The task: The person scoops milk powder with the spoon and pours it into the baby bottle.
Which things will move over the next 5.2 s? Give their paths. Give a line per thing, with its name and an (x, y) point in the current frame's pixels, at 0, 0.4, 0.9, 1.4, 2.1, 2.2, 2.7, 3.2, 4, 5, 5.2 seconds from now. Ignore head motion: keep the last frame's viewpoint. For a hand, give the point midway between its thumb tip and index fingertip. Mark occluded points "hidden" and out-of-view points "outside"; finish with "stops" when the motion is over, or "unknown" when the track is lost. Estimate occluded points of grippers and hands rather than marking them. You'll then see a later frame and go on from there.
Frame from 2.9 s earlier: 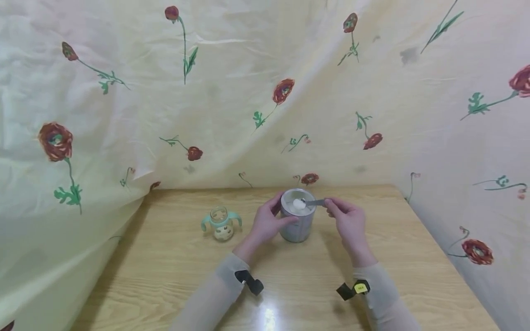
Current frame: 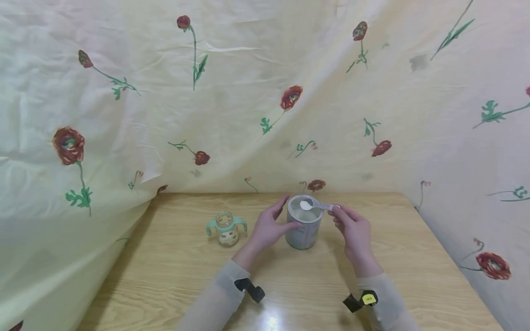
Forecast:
metal measuring spoon: (316, 206) (314, 202) (305, 195) (286, 192) (242, 204) (239, 206) (236, 211) (234, 215) stops
left hand: (303, 208) (289, 204) (251, 200) (226, 209) (228, 219) (229, 219) (231, 221) stops
right hand: (341, 206) (340, 203) (333, 198) (314, 195) (268, 204) (264, 205) (260, 209) (256, 212) (250, 218) stops

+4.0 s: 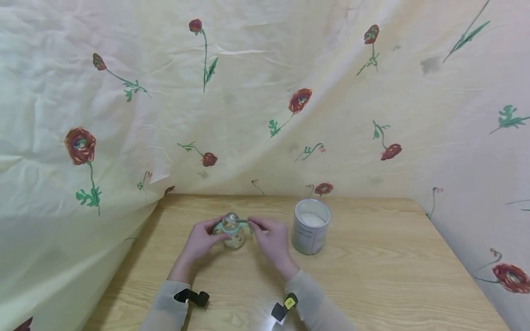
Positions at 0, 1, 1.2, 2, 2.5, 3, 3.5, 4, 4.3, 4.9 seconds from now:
metal measuring spoon: (238, 220) (238, 221) (238, 221) (238, 220) (239, 220) (242, 215) (271, 205) (306, 203) (320, 207) (319, 212)
left hand: (237, 225) (237, 225) (237, 225) (237, 225) (238, 225) (235, 217) (247, 209) (281, 211) (300, 215) (315, 214)
right hand: (257, 221) (255, 224) (256, 222) (256, 222) (257, 218) (262, 213) (294, 206) (333, 203) (344, 206) (333, 213)

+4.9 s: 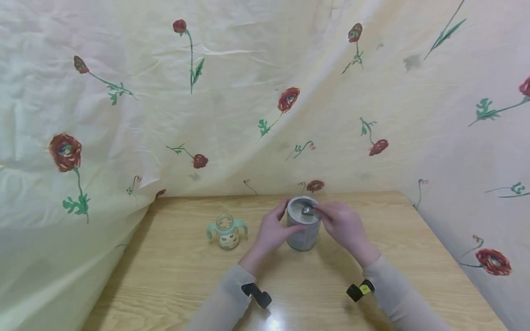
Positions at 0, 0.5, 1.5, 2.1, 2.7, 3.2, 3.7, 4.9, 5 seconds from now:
right hand: (325, 209) (322, 216) (319, 214) (334, 204) (342, 206) stops

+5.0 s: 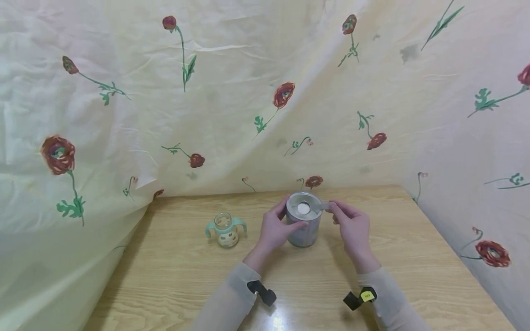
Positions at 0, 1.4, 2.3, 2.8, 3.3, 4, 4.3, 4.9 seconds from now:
metal measuring spoon: (313, 208) (315, 205) (315, 204) (314, 202) (299, 200) (252, 205) (238, 209) (232, 213)
left hand: (306, 208) (305, 209) (304, 208) (291, 206) (250, 202) (228, 216) (229, 220) (230, 223)
right hand: (339, 202) (341, 201) (340, 202) (340, 200) (327, 200) (280, 203) (266, 206) (256, 209)

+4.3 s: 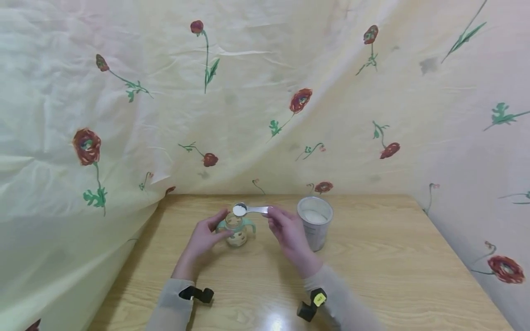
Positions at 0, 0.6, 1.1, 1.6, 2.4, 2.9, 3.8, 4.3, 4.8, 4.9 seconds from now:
metal measuring spoon: (250, 210) (243, 213) (242, 215) (243, 215) (242, 216) (242, 217) stops
right hand: (277, 208) (267, 211) (266, 212) (266, 212) (264, 213) (263, 214) (257, 219) (255, 223) stops

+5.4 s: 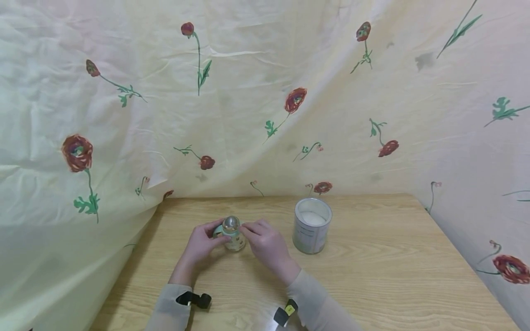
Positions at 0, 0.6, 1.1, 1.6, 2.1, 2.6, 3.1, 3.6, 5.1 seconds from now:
metal measuring spoon: (236, 224) (236, 225) (236, 224) (236, 223) (240, 219) (265, 206) (302, 199) (319, 206) (316, 220)
left hand: (238, 228) (238, 228) (237, 228) (238, 229) (237, 227) (238, 218) (257, 212) (297, 214) (314, 217)
right hand: (252, 229) (251, 230) (251, 230) (252, 228) (261, 217) (291, 206) (330, 199) (339, 202) (325, 218)

